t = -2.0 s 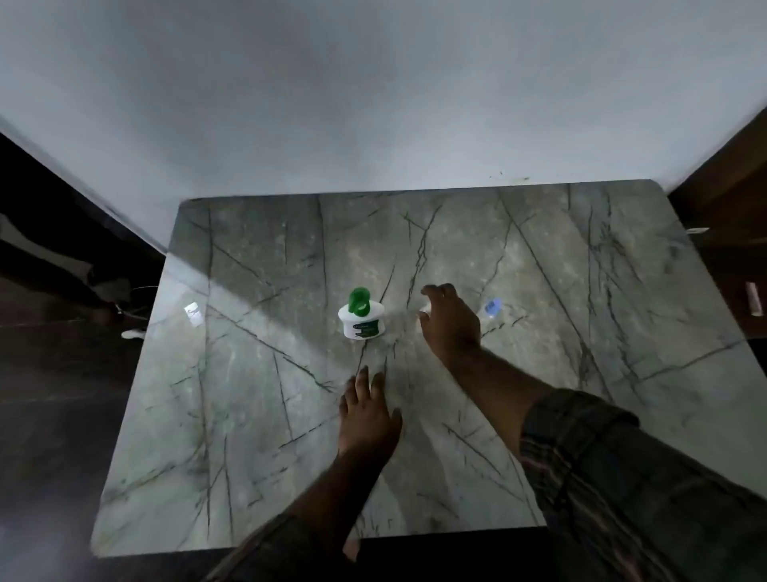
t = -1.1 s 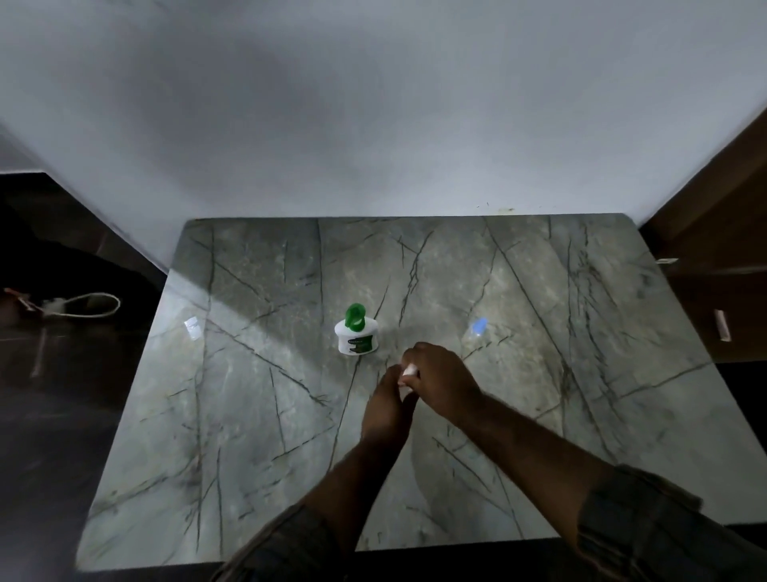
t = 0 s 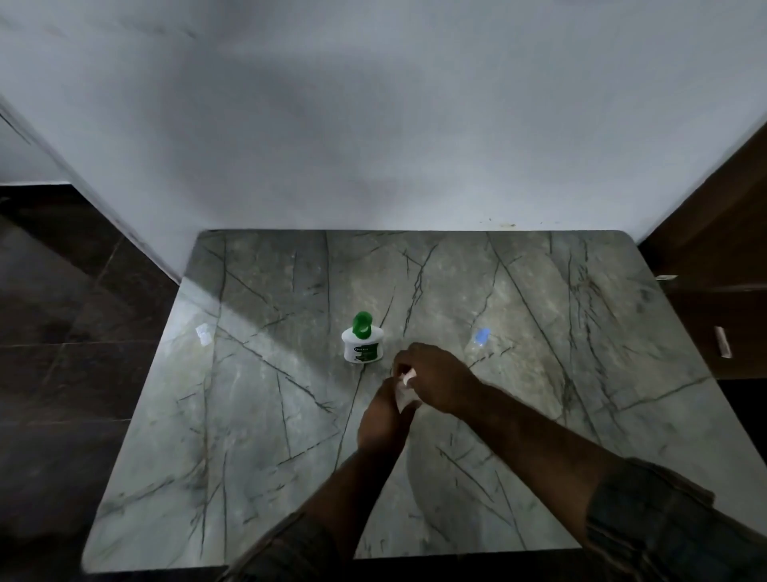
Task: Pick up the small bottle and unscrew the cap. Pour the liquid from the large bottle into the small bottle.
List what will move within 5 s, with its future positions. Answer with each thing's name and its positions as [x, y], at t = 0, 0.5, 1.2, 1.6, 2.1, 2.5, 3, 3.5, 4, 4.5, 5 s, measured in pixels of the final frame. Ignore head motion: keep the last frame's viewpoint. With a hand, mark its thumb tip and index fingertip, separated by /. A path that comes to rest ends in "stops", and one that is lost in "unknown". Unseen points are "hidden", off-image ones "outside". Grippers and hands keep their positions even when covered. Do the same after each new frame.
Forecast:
small clear bottle: [403, 396] [389, 392] [375, 403] [367, 395] [355, 367] [356, 354] stops
white spray cap with tube: [407, 377] [468, 349] [464, 361] [465, 359] [461, 350] stops
left hand: [415, 398]/[398, 378] [406, 396]/[390, 379] [392, 408]/[377, 391] [385, 396]/[367, 380] [371, 365]/[352, 352] [373, 350]/[356, 341] [376, 346]/[362, 337] [377, 359]/[352, 352] [377, 356]/[363, 355] stops
right hand: [408, 380]/[399, 373] [470, 358]/[472, 353] [461, 364]/[465, 375] [466, 365]/[482, 367] [347, 321]/[354, 310] [347, 330]/[350, 316] [355, 316]/[351, 309] [357, 322]/[356, 322] [356, 324]/[358, 322] [356, 323]/[358, 320] [354, 319]/[358, 316]

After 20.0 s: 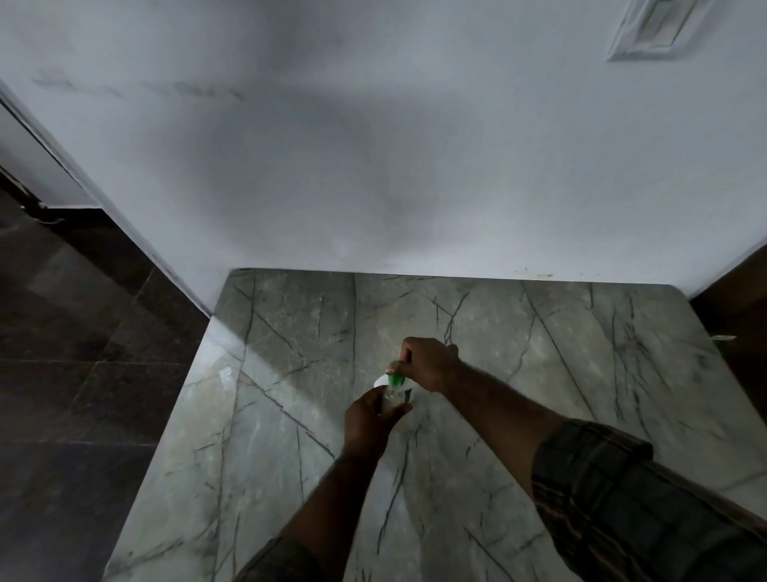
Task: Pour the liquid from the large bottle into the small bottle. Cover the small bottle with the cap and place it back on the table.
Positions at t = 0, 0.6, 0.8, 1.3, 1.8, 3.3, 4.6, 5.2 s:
small clear bottle: [392, 400] [393, 399] [392, 399] [392, 398] [391, 404] [394, 406] [418, 433] [426, 429]
white spray cap with tube: hidden hidden hidden hidden [509, 435] [487, 447] [463, 415] [442, 408]
left hand: [409, 407]/[397, 393] [410, 405]/[397, 389] [409, 406]/[396, 391] [408, 406]/[395, 388] [410, 413]/[395, 395] [413, 417]/[400, 403] [441, 449]/[421, 417] [453, 447]/[432, 409]
right hand: [385, 366]/[404, 363] [388, 362]/[406, 361] [388, 362]/[406, 360] [387, 362]/[406, 363] [507, 388]/[508, 399] [487, 457]/[493, 452] [468, 416]/[463, 403] [426, 407]/[451, 399]

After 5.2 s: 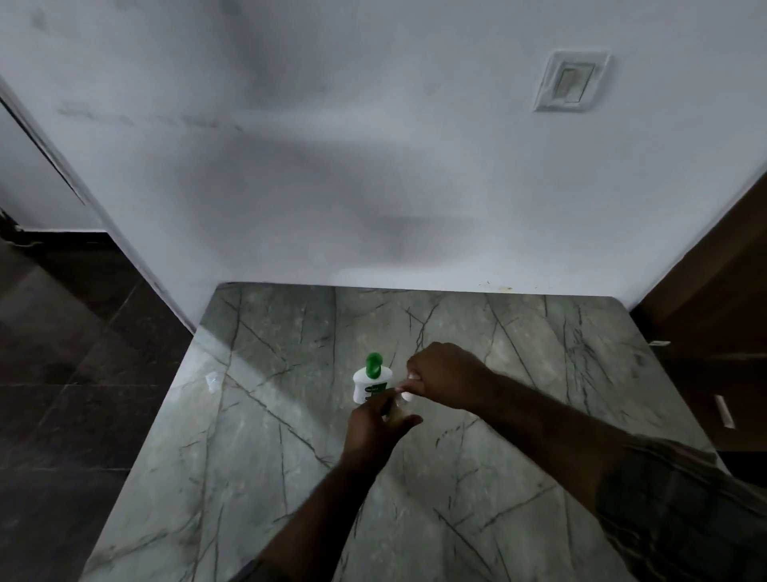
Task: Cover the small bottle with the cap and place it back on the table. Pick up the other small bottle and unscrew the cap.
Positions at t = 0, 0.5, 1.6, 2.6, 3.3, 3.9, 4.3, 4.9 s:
small clear bottle: [397, 407] [398, 407] [403, 410] [424, 389] stops
white spray cap with tube: [410, 384] [410, 385] [414, 385] [430, 375] stops
small bottle with blue cap: [480, 394] [480, 394] [480, 394] [480, 394] [480, 396] [480, 397] [455, 416] [427, 441]
left hand: [420, 420]/[402, 391] [422, 418]/[411, 394] [422, 419]/[410, 397] [398, 435]/[374, 405] [413, 432]/[392, 405] [441, 448]/[421, 419] [459, 453]/[435, 410] [421, 458]/[424, 460]
right hand: [396, 382]/[417, 378] [395, 395]/[403, 371] [395, 390]/[415, 387] [419, 389]/[426, 374] [440, 389]/[447, 367] [483, 392]/[483, 393] [450, 415]/[454, 411] [420, 436]/[431, 436]

